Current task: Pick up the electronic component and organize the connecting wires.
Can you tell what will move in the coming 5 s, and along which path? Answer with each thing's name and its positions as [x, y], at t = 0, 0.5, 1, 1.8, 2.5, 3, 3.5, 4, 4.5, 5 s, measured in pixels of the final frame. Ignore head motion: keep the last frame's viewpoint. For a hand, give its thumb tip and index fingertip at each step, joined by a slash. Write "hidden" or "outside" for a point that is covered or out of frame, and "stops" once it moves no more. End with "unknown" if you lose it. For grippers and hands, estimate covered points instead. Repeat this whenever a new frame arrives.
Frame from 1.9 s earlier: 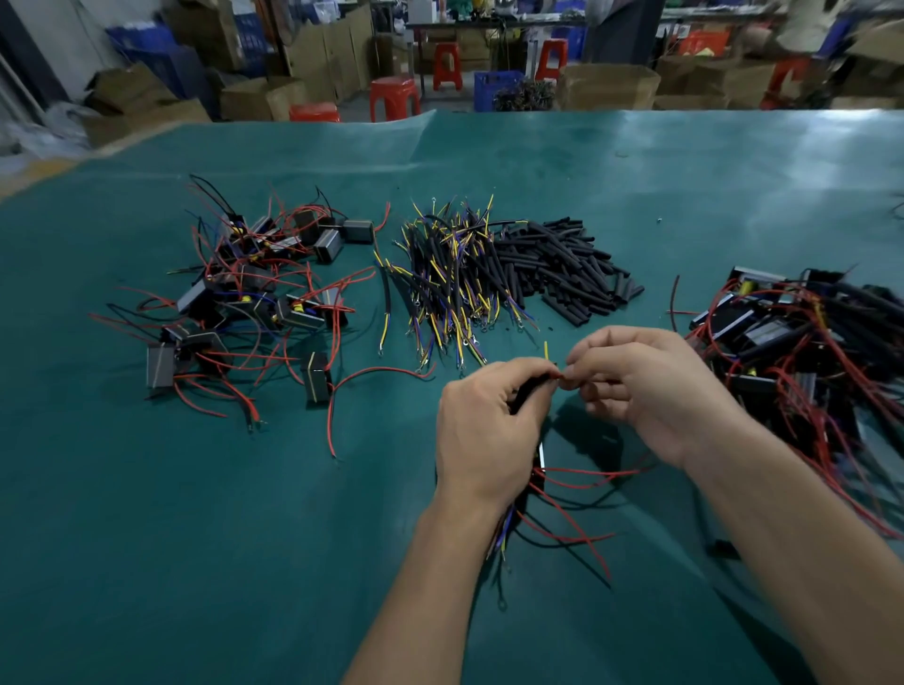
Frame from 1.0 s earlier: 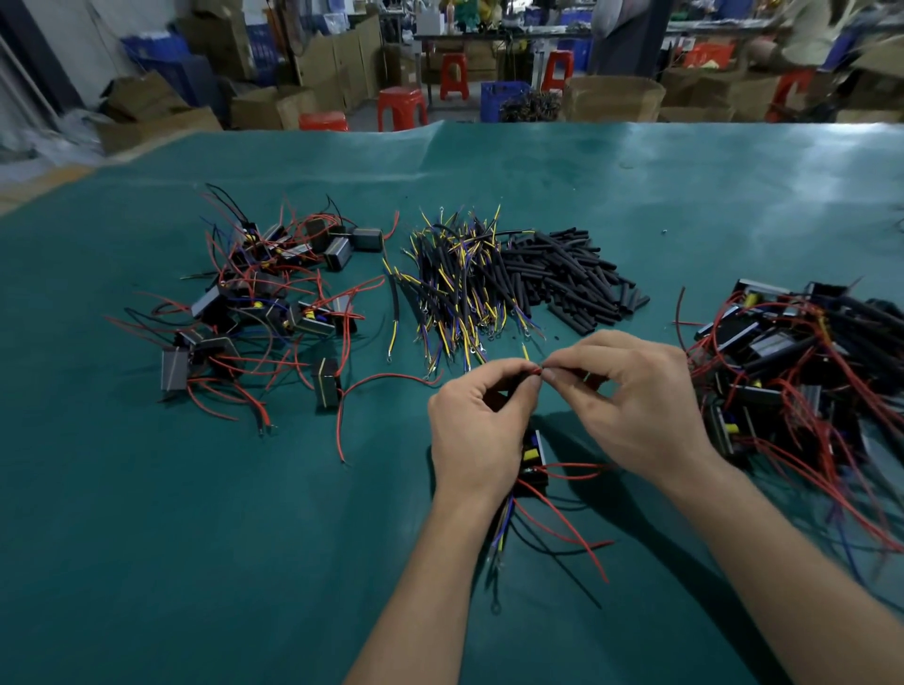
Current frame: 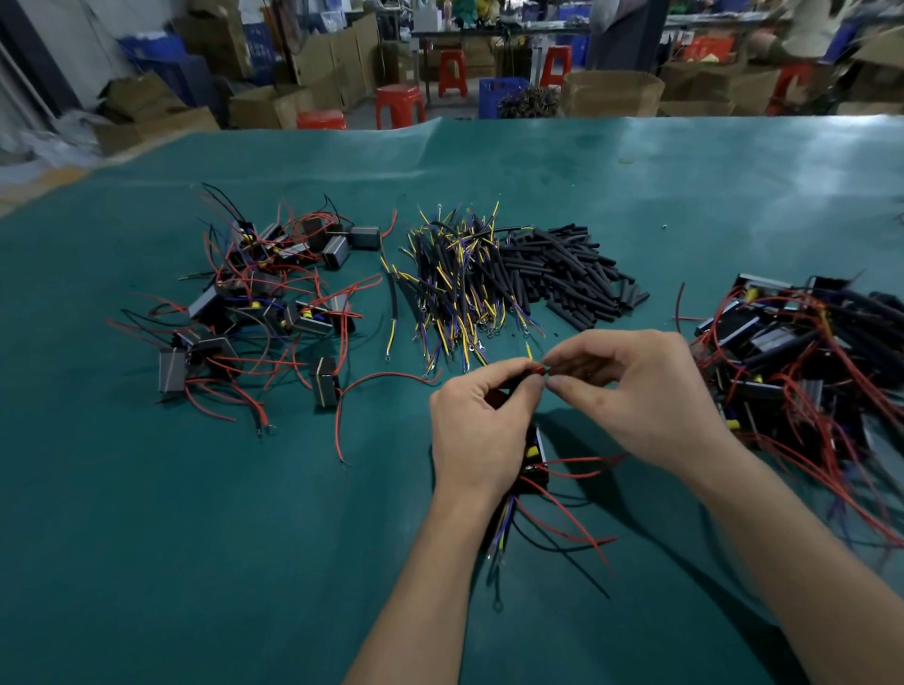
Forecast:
right hand: [549, 380]/[544, 370] [549, 369]/[550, 374] [542, 380]/[546, 373] [543, 378]/[551, 384] [538, 363]/[538, 363] [544, 365]/[544, 367] [541, 364]/[542, 366] [545, 358]/[549, 356] [546, 368]/[547, 370] [548, 369]/[547, 374]

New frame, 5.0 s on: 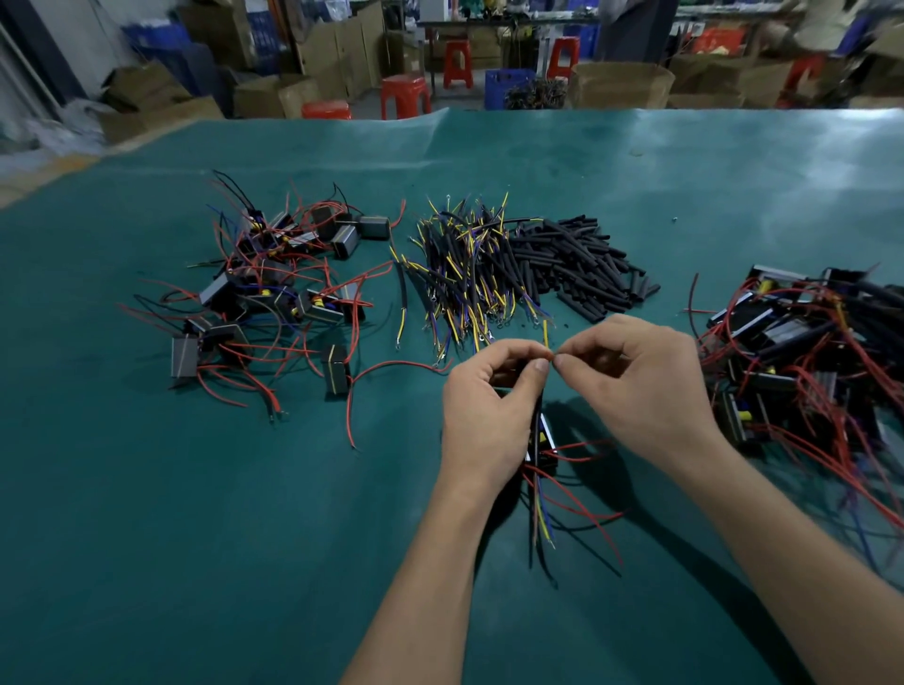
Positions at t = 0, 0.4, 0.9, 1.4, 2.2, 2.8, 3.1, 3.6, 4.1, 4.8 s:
right hand: [560, 359]/[559, 363] [554, 356]/[553, 351] [550, 356]/[557, 365] [569, 353]/[566, 351] [558, 351]/[552, 355] [556, 360]/[551, 363] [561, 361]/[557, 362] [558, 362]/[558, 357] [565, 369]/[572, 381] [552, 355]/[552, 356]

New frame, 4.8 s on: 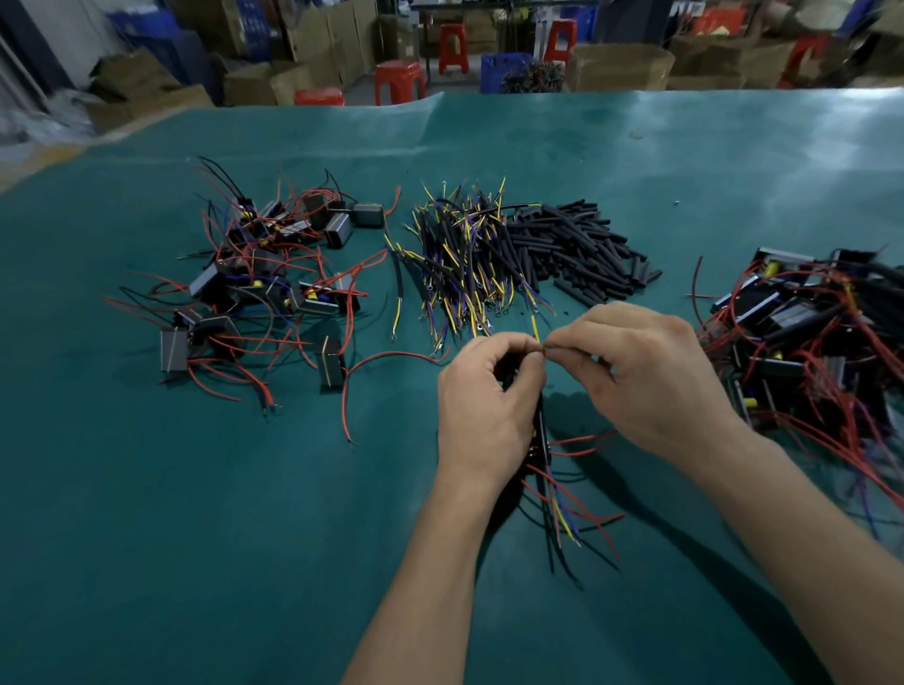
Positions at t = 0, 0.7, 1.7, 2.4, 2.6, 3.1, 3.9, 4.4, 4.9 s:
left hand: [532, 357]/[544, 353] [548, 368]/[559, 364] [540, 364]/[553, 361] [529, 354]/[542, 355] [528, 360]/[542, 358] [538, 366]/[553, 354] [532, 360]/[542, 359] [548, 371]/[556, 367] [536, 364]/[548, 361]
right hand: [551, 343]/[551, 345] [559, 368]/[571, 381] [562, 333]/[560, 338] [546, 367]/[538, 356] [546, 358]/[542, 353] [556, 352]/[548, 349] [542, 361]/[541, 347] [557, 371]/[569, 383] [558, 376]/[553, 357]

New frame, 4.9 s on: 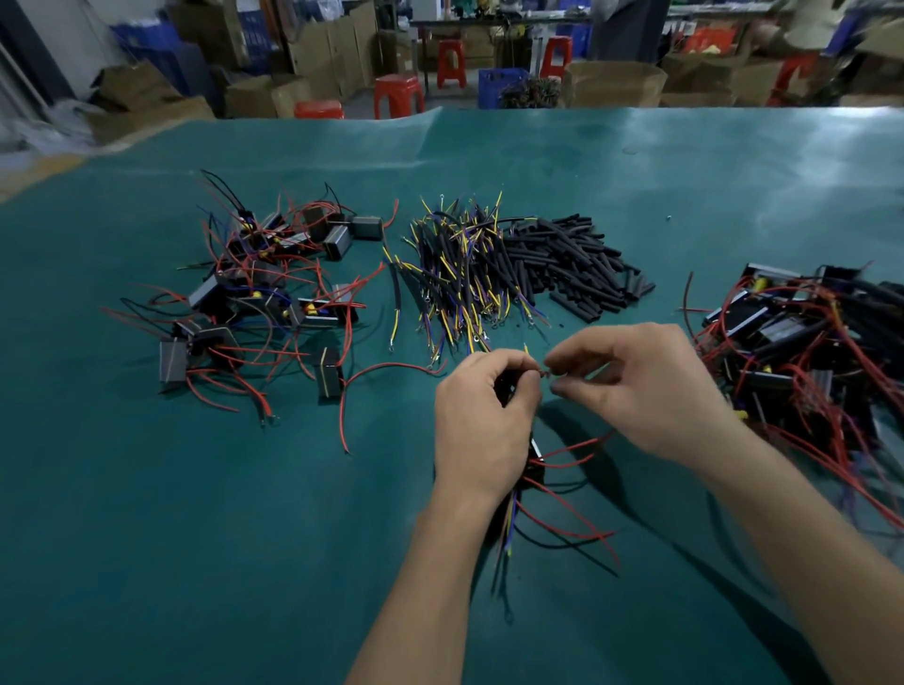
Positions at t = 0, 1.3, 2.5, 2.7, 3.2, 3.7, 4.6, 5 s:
wired module assembly with black sleeved cable: [533, 455] [547, 446] [553, 452] [550, 451] [546, 464] [558, 440] [570, 436] [565, 436]
left hand: [532, 376]/[543, 373] [564, 382]/[552, 369] [579, 404]/[583, 401] [580, 406]/[583, 399] [583, 406]/[588, 399] [596, 419]/[587, 398] [596, 425]/[594, 403] [587, 436]/[571, 395]
right hand: [554, 387]/[549, 368] [562, 356]/[585, 353] [602, 416]/[597, 398] [603, 395]/[595, 391] [604, 405]/[597, 381] [597, 406]/[599, 380] [600, 417]/[600, 400] [599, 419]/[597, 395]

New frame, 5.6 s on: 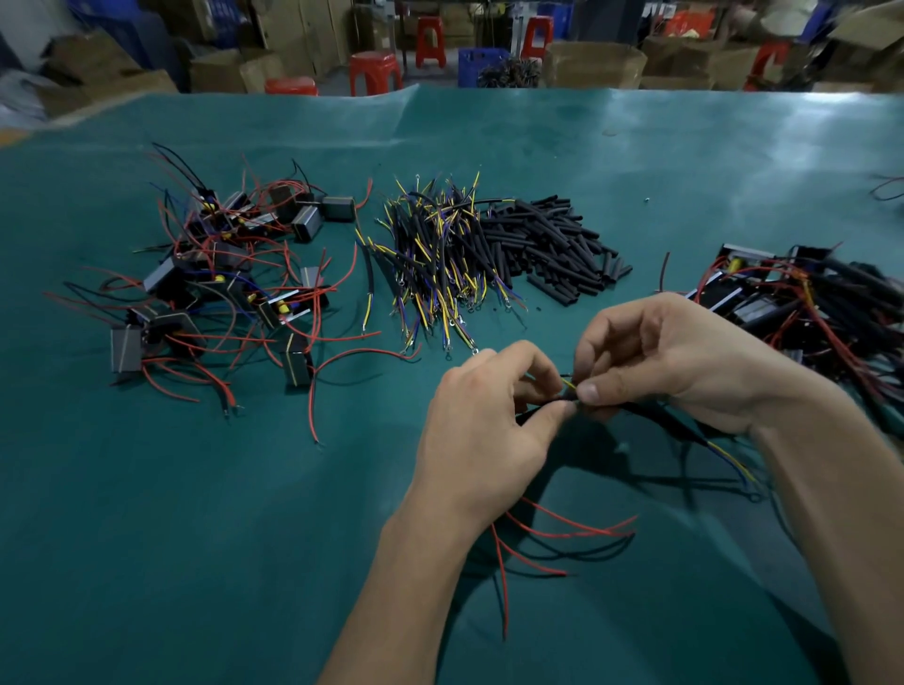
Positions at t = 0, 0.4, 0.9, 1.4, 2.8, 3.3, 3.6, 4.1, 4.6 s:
wired module assembly with black sleeved cable: [547, 421] [541, 420] [511, 452] [509, 442] [810, 306] [763, 279] stops
small black module with yellow part and red wires: [288, 305] [288, 305] [288, 305] [288, 305] [288, 305] [288, 305] [288, 305] [288, 305] [253, 278]
left hand: [571, 406]/[559, 392] [572, 395]/[567, 380] [522, 370]/[522, 362] [539, 385]/[555, 376] [475, 336]/[485, 325] [475, 336]/[485, 324] [479, 339]/[488, 329] [286, 385]/[279, 412] [278, 384]/[271, 389]
right hand: [586, 405]/[577, 377] [583, 390]/[567, 373] [580, 393]/[564, 369] [589, 376]/[574, 365] [858, 285]/[849, 277] [841, 289]/[839, 227] [802, 251]/[796, 198] [331, 305]/[319, 279] [283, 253]/[272, 242]

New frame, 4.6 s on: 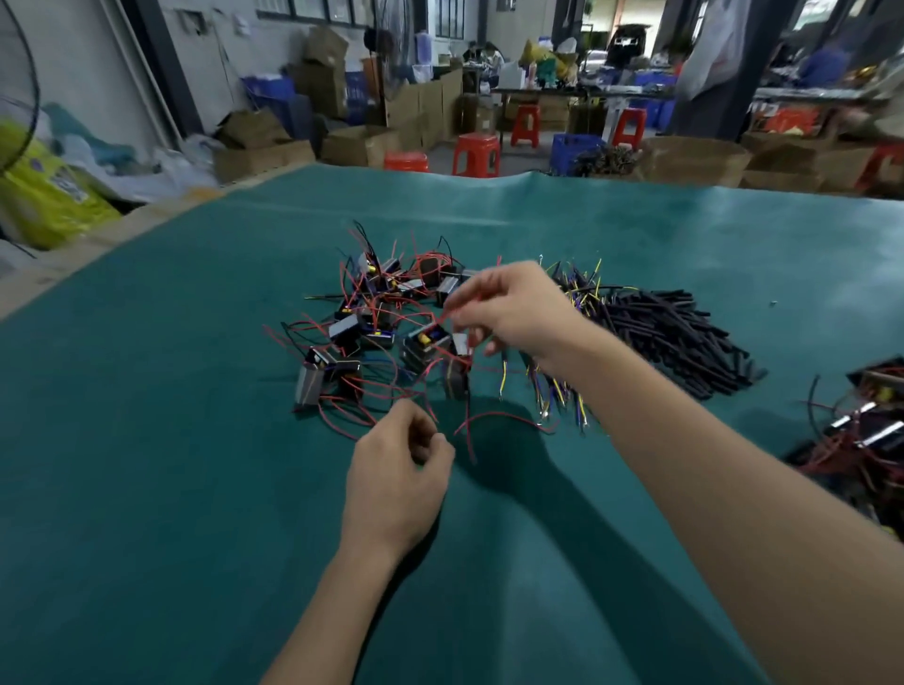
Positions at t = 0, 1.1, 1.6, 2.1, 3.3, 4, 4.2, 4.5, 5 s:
small black module with yellow part and red wires: [428, 343] [517, 495] [518, 495] hidden [717, 504] [700, 520] [698, 518] [687, 523] [677, 505]
small dark metal module with red wires: [456, 379] [432, 390] [271, 273] [256, 323] [640, 444] [661, 473] [658, 476] [649, 478] [665, 486]
small metal module with blue and yellow parts: [381, 336] [381, 336] [346, 346] [329, 445] [439, 424] stops
left hand: [439, 440]/[433, 443] [437, 393]/[424, 388] [256, 256]/[267, 262] [207, 307]/[246, 321] [610, 447]/[631, 446] [632, 437]/[642, 425] [660, 451]/[652, 436] [636, 444]/[648, 437] [673, 445]/[679, 423]
right hand: [457, 326]/[451, 316] [499, 429]/[493, 424] [499, 425]/[496, 422] [411, 331]/[413, 293] [684, 432]/[690, 436] [672, 447]/[679, 451] [672, 453]/[681, 446] [655, 455]/[661, 441] [662, 444]/[663, 441]

